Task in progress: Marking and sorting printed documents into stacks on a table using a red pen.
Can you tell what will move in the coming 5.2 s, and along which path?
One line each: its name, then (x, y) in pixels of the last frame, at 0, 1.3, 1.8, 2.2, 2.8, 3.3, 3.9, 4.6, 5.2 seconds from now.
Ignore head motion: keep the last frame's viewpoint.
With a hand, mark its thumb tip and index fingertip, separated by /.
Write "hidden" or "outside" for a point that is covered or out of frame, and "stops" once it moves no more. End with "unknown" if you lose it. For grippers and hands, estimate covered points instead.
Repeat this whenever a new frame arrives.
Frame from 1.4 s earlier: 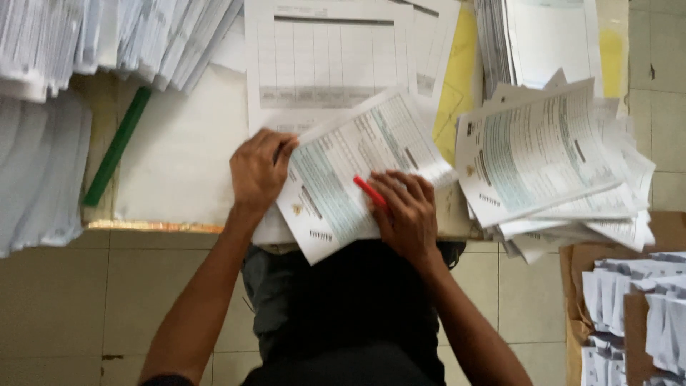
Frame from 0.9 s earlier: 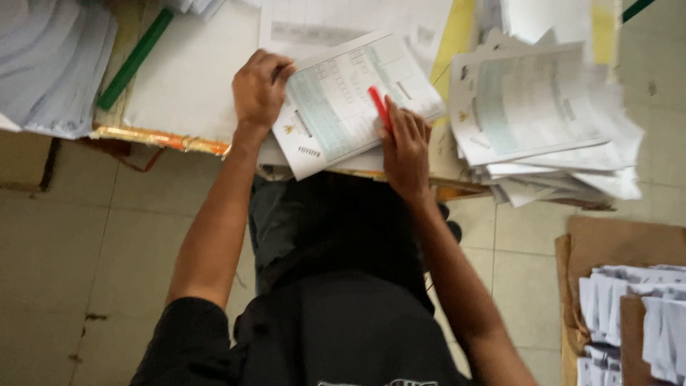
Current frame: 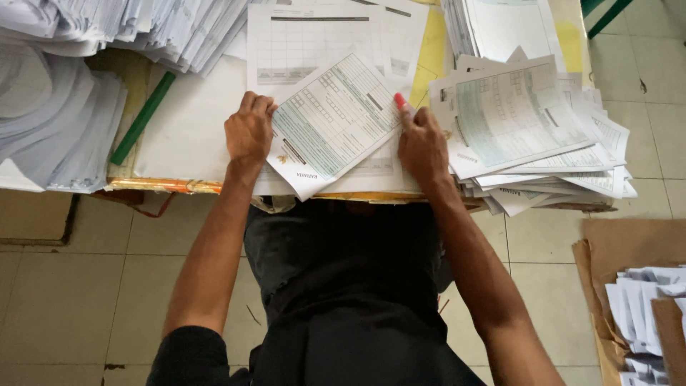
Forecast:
red pen: (402, 105) (388, 150) (542, 140) (496, 171) (389, 196) (386, 210) (382, 189) (380, 270) (382, 165)
printed paper form: (334, 124) (336, 137) (515, 96) (505, 99) stops
printed paper form: (311, 59) (311, 59) (311, 59) (324, 94) (325, 109) (327, 105) (320, 90) (304, 168) (317, 79)
left hand: (276, 105)/(271, 105) (278, 150)/(285, 143) (298, 200)/(290, 170) (290, 201)/(285, 169) (282, 210)/(278, 176) (272, 204)/(275, 192) (312, 211)/(308, 194) (313, 169)/(312, 155) (310, 182)/(313, 169)
right hand: (406, 125)/(402, 108) (389, 165)/(390, 144) (511, 161)/(520, 133) (484, 175)/(483, 165) (396, 190)/(398, 188) (396, 197)/(392, 191) (390, 183)/(394, 178) (379, 257)/(377, 257) (379, 161)/(382, 159)

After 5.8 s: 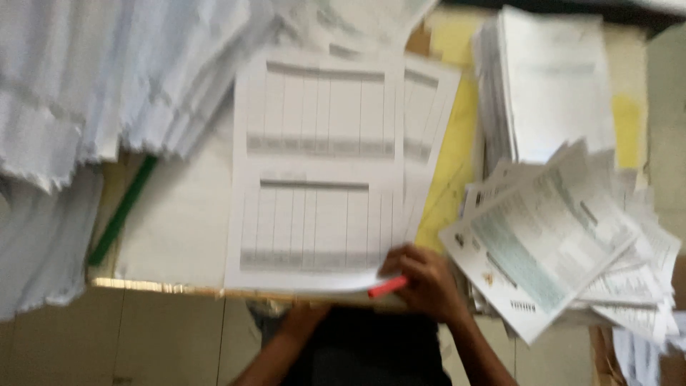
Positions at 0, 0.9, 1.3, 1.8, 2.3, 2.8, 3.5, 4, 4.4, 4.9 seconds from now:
red pen: (389, 286) (392, 311) (454, 299) (385, 295) (388, 279) (414, 254) (422, 270) (397, 299) (403, 285) (400, 275)
printed paper form: (317, 169) (328, 189) (338, 194) (327, 190) (319, 155) (336, 145) (341, 182) (337, 180) (337, 175) (336, 171)
left hand: (337, 233)/(340, 217) (350, 310)/(356, 298) (317, 306)/(312, 295) (252, 262)/(216, 226) (229, 247)/(193, 237) (232, 252)/(225, 240) (244, 245)/(242, 232) (248, 259)/(248, 244) (252, 269)/(236, 245) (253, 271)/(234, 242)
right hand: (382, 282)/(383, 275) (387, 301)/(384, 295) (404, 282)/(406, 279) (373, 315)/(383, 304) (380, 276)/(383, 276) (400, 245)/(403, 246) (411, 273)/(408, 269) (388, 308)/(394, 286) (406, 286)/(401, 270) (408, 273)/(406, 269)

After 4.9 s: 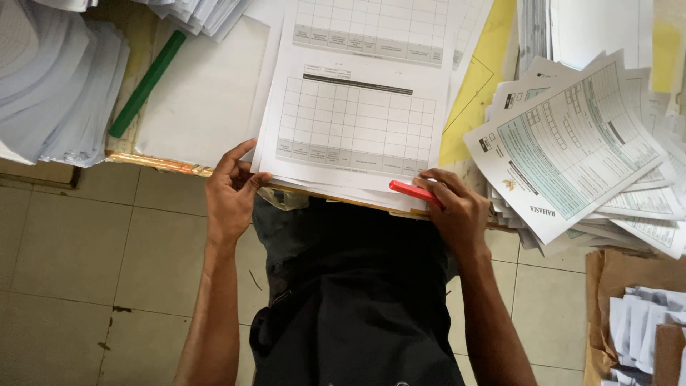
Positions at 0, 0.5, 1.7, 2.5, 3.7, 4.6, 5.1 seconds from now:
red pen: (414, 192) (501, 204) (374, 198) (379, 207) (378, 201) (321, 166) (430, 111)
printed paper form: (362, 71) (372, 108) (373, 142) (375, 146) (371, 146) (354, 118) (344, 116)
left hand: (268, 172)/(252, 141) (299, 213)/(294, 173) (297, 112)/(288, 97) (318, 106)/(298, 96) (342, 92)/(344, 85) (298, 77)/(307, 67) (301, 75)/(305, 67)
right hand: (422, 191)/(421, 186) (457, 195)/(454, 194) (375, 190)/(368, 163) (376, 195)/(368, 171) (378, 193)/(369, 167) (347, 190)/(334, 171) (438, 143)/(434, 118)

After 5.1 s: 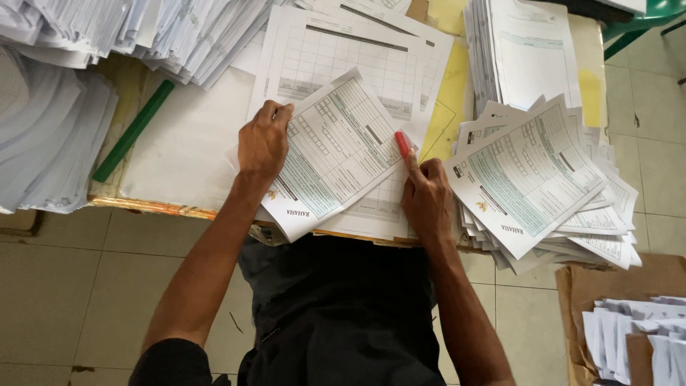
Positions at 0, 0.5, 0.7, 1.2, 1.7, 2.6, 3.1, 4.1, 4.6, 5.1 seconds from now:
red pen: (404, 147) (376, 149) (351, 182) (382, 146) (418, 189) (557, 221) (496, 288) (352, 239) stops
printed paper form: (327, 153) (345, 109) (345, 110) (347, 114) (358, 145) (541, 181) stops
printed paper form: (343, 62) (343, 62) (343, 62) (343, 62) (343, 62) (357, 128) (369, 156) (350, 177) stops
left hand: (285, 118)/(289, 111) (305, 107)/(293, 80) (310, 115)/(306, 96) (309, 115)/(307, 98) (302, 133)/(308, 126) (329, 250)/(325, 179) (332, 248)/(335, 244) (301, 144)/(286, 141) (304, 136)/(290, 138) (308, 136)/(304, 131)
right hand: (414, 175)/(408, 153) (399, 174)/(386, 159) (383, 205)/(360, 191) (406, 170)/(391, 156) (422, 213)/(421, 194) (557, 219)/(560, 200) (473, 258)/(453, 256) (352, 226)/(349, 206) stops

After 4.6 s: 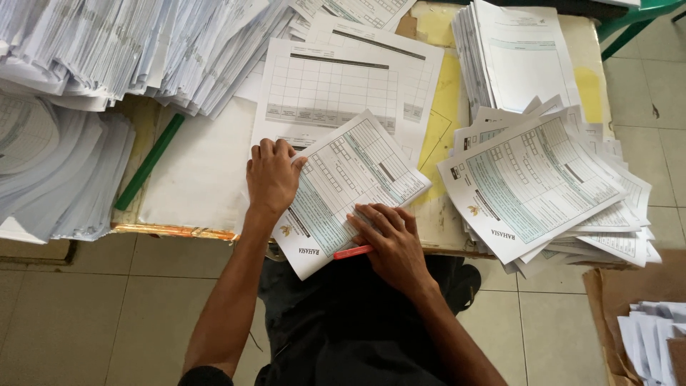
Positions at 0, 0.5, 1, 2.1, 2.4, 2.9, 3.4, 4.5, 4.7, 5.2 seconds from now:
red pen: (353, 252) (355, 252) (381, 250) (420, 162) (381, 161) (357, 214) (349, 220) (541, 224) (588, 205) (559, 249)
printed paper form: (343, 193) (338, 194) (337, 189) (331, 176) (340, 128) (342, 129) (346, 132) (473, 196) (519, 189) (501, 196)
printed paper form: (327, 96) (327, 96) (327, 96) (327, 96) (327, 96) (327, 96) (327, 96) (327, 96) (301, 156) (288, 226)
left hand: (304, 155)/(290, 158) (307, 155)/(303, 151) (302, 151)/(300, 149) (284, 143)/(284, 142) (308, 136)/(302, 120) (310, 139)/(306, 122) (296, 143)/(299, 131) (331, 235)/(326, 200) (316, 257)/(304, 198) (302, 279)/(312, 263)
right hand: (353, 239)/(350, 221) (354, 240)/(350, 222) (373, 235)/(370, 216) (423, 186)/(425, 164) (400, 183)/(390, 168) (388, 233)/(367, 217) (378, 229)/(360, 219) (505, 218)/(559, 205) (565, 209)/(630, 202) (534, 233)/(520, 235)

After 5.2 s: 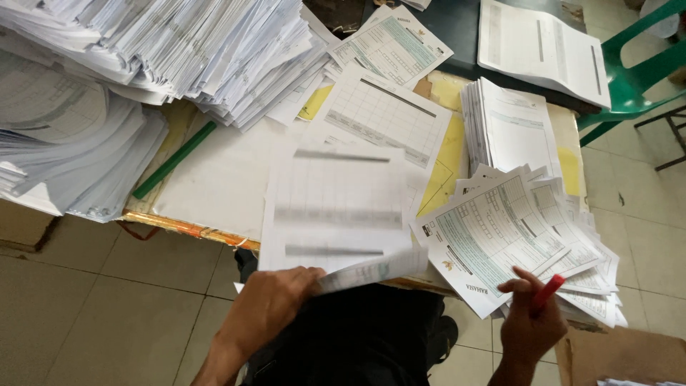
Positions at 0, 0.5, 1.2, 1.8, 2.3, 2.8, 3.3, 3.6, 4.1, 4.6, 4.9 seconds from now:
red pen: (546, 293) (341, 280) (337, 249) (339, 248) (342, 243) (312, 231) (389, 183) (406, 180) (355, 221) (402, 230) (399, 237)
printed paper form: (338, 220) (335, 227) (333, 212) (333, 211) (335, 210) (328, 197) (323, 196) (331, 184) (346, 159) (348, 187) (360, 220)
left hand: (311, 287)/(322, 273) (317, 202)/(310, 176) (303, 176)/(284, 167) (304, 166)/(301, 166) (304, 169)/(302, 167) (279, 164)/(276, 164) (280, 164)/(277, 165) (275, 158)/(274, 157) (307, 165)/(303, 153) (291, 196)/(301, 193) (295, 223)/(304, 222)
right hand: (525, 275)/(511, 277) (356, 271)/(345, 249) (340, 256)/(342, 223) (341, 253)/(342, 222) (342, 251)/(347, 215) (330, 256)/(316, 234) (400, 212)/(393, 191) (409, 205)/(410, 183) (379, 245)/(363, 232) (392, 245)/(402, 223) (390, 244)/(397, 238)

